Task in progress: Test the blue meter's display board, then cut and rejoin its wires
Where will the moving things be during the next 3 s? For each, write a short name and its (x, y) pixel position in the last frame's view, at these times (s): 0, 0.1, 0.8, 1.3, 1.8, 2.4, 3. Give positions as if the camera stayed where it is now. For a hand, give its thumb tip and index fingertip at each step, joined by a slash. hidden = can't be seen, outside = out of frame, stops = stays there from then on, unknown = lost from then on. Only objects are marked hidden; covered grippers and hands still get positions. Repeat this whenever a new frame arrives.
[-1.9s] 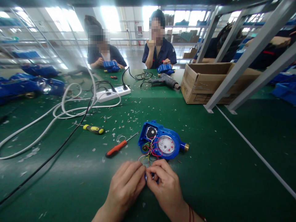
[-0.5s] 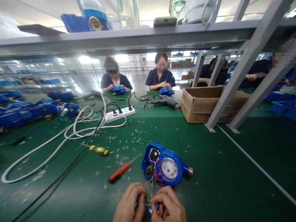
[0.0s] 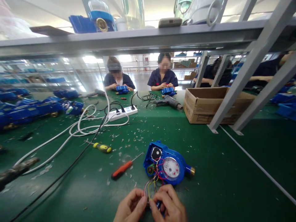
blue display board module: (156, 204) (155, 205) (154, 203) (154, 201) (154, 202) (154, 197) (159, 205)
bundle of thin coloured wires: (150, 189) (150, 188) (148, 188) (150, 187) (150, 188) (147, 184) (146, 183)
left hand: (148, 194)/(147, 199) (148, 194)/(148, 200) (144, 192)/(145, 191) (146, 195)/(146, 196) (142, 195)/(140, 185) (138, 185)/(140, 183) (151, 189)/(151, 194)
right hand: (153, 199)/(153, 205) (155, 199)/(153, 204) (152, 199)/(151, 196) (150, 199)/(147, 199) (152, 200)/(149, 202) (154, 203)/(153, 189) (159, 217)/(168, 187)

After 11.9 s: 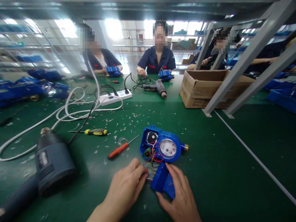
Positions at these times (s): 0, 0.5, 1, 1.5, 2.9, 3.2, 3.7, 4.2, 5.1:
blue display board module: (163, 181) (157, 178) (156, 179) (155, 179) stops
left hand: (144, 174)/(147, 174) (146, 177)/(150, 176) (143, 177)/(147, 175) (142, 175)/(146, 172) (143, 178)/(149, 174) (144, 178)/(147, 175) (145, 176)/(148, 177) (147, 179)/(151, 179) (145, 177)/(149, 178)
right hand: (163, 187)/(167, 164) (156, 180)/(152, 175) (155, 178)/(151, 177) (153, 178)/(150, 179) (156, 178)/(154, 176) (153, 178)/(150, 181) (154, 177)/(151, 178) (157, 177)/(151, 179) (158, 176)/(151, 179)

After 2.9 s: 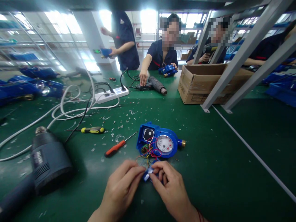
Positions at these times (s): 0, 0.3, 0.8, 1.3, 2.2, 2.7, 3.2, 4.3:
left hand: (139, 175)/(145, 170) (140, 174)/(143, 171) (141, 173)/(144, 173) (143, 175)/(147, 175) (141, 174)/(145, 174) (141, 169)/(144, 171) (141, 172)/(145, 168) (143, 175)/(146, 178)
right hand: (153, 174)/(151, 172) (149, 174)/(147, 177) (151, 173)/(148, 174) (152, 173)/(147, 175) (154, 172)/(147, 175) (148, 171)/(145, 170) (150, 171)/(147, 174) (152, 176)/(146, 178)

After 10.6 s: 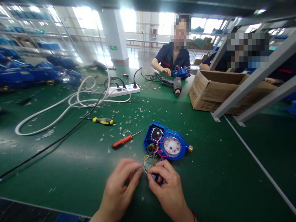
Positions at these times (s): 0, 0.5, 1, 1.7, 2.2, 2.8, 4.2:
left hand: (139, 173)/(142, 166) (144, 174)/(146, 178) (144, 173)/(147, 174) (145, 177)/(150, 178) (145, 176)/(150, 178) (144, 173)/(147, 169) (146, 170)/(152, 167)

